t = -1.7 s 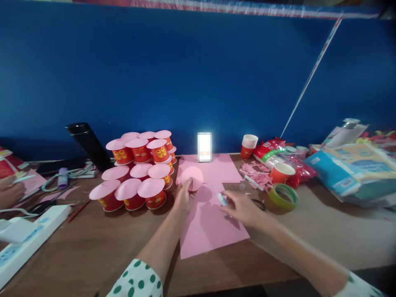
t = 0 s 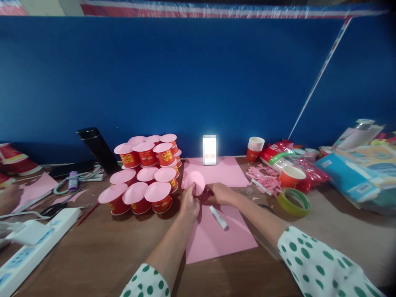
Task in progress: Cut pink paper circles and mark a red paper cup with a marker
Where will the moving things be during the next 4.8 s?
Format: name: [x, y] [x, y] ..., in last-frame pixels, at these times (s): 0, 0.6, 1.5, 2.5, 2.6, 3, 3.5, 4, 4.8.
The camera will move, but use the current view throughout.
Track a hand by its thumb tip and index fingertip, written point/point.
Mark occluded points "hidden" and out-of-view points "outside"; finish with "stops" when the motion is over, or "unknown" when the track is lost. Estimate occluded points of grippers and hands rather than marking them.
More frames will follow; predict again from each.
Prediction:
white glue stick: [218, 218] [218, 218] [218, 218] [218, 218] [218, 218] [218, 218] [218, 218] [217, 216] [245, 179]
left hand: [196, 182]/[196, 183] [195, 182]/[193, 184] [196, 183]/[196, 183] [195, 183]/[193, 184] [195, 183]/[192, 184] [196, 183]/[193, 183] [196, 183]/[194, 184] [199, 183]/[196, 184] [204, 185]/[199, 181]
right hand: [206, 203]/[204, 195] [210, 196]/[208, 200] [206, 201]/[204, 200] [229, 176]/[230, 180] [235, 174]/[237, 178] [253, 171]/[253, 173] [249, 172]/[249, 174] [214, 222]/[219, 214] [245, 180]/[244, 178]

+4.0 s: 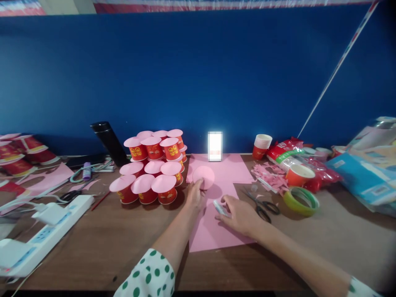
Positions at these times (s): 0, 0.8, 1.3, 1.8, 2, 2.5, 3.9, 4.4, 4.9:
white glue stick: [221, 210] [250, 176] [347, 166] [258, 178] [261, 177] [257, 180] [259, 183] stops
left hand: [204, 177]/[201, 178] [209, 180]/[203, 175] [211, 179]/[205, 181] [212, 180]/[206, 180] [212, 179]/[206, 180] [211, 179]/[207, 179] [210, 180]/[206, 180] [204, 176]/[201, 177] [198, 172]/[195, 173]
right hand: [218, 215]/[223, 208] [251, 176]/[250, 174] [335, 167]/[338, 165] [259, 182]/[260, 175] [261, 181]/[263, 174] [258, 182]/[258, 179] [267, 183]/[264, 181] [257, 189]/[254, 185] unknown

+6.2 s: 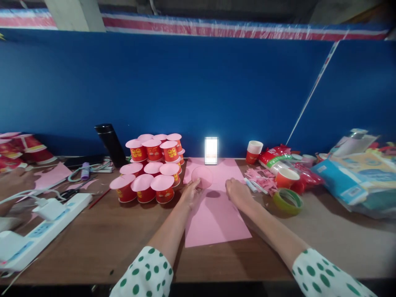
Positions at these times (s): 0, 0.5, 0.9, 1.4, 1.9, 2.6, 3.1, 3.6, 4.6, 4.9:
black-handled scissors: [254, 206] [254, 206] [254, 208] [241, 203] [226, 191] [234, 180] [227, 180] [224, 187] [220, 193] [220, 194]
right hand: [231, 185]/[229, 186] [258, 192]/[256, 189] [265, 214]/[257, 211] [239, 206]/[234, 199] [224, 197]/[222, 188] [232, 186]/[233, 178] [228, 189]/[227, 181] [222, 197]/[221, 187] [219, 202]/[216, 196] [219, 202]/[216, 196]

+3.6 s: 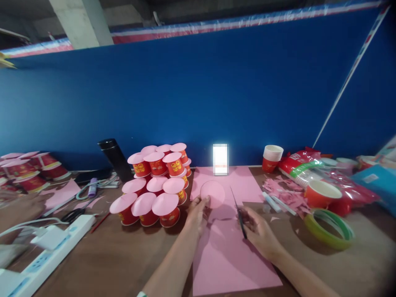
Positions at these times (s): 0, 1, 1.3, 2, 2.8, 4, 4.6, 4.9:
black-handled scissors: [239, 214] [236, 224] stops
left hand: [211, 195]/[206, 196] [213, 196]/[207, 195] [216, 197]/[210, 197] [218, 198]/[211, 198] stops
right hand: [237, 223]/[235, 208] [234, 232]/[230, 220] [234, 232]/[229, 220] [235, 231]/[229, 219] stops

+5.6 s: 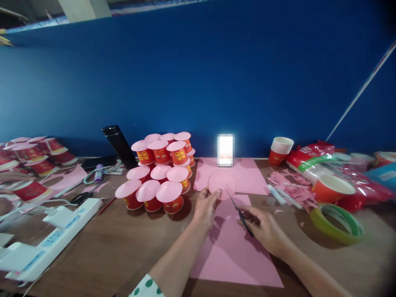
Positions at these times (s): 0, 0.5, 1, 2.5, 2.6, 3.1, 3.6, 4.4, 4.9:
pink paper circle: [222, 185] [222, 185] [217, 181] [211, 203] [212, 205] [225, 233] [224, 254] [220, 253] [224, 244]
black-handled scissors: [240, 213] [241, 214] [242, 214] [263, 178] [262, 177] [260, 173] [265, 173] [268, 175] [268, 175]
left hand: [223, 189]/[217, 187] [223, 189]/[217, 188] [214, 185]/[208, 186] [207, 206]/[202, 203] [207, 208]/[203, 205] [208, 239]/[221, 238] [203, 256]/[220, 260] [217, 279]/[215, 253] [219, 270]/[221, 253]
right hand: [239, 218]/[234, 208] [239, 219]/[234, 209] [244, 219]/[245, 216] [265, 181]/[267, 182] [265, 179]/[266, 180] [259, 175]/[261, 173] [264, 174]/[265, 171] unknown

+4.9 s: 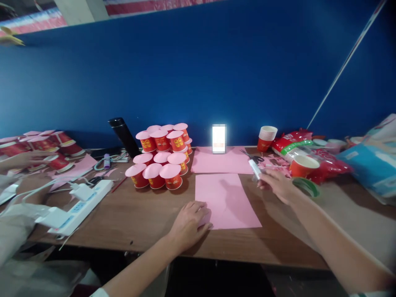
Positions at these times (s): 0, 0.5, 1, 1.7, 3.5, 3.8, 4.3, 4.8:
pink paper circle: [213, 207] [217, 204] [216, 206] [216, 207] hidden [215, 199] stops
white glue stick: [256, 169] [230, 188] [230, 187] [230, 187] [230, 191] [232, 192] stops
left hand: [209, 224]/[211, 213] [210, 217]/[210, 203] [211, 220]/[212, 207] [207, 219]/[211, 208] unknown
right hand: [257, 174]/[255, 175] [231, 193]/[230, 191] [233, 193]/[231, 190] [233, 192]/[231, 192] [236, 188]/[233, 187] [239, 184]/[234, 188] [240, 183]/[234, 188] [235, 188]/[234, 189]

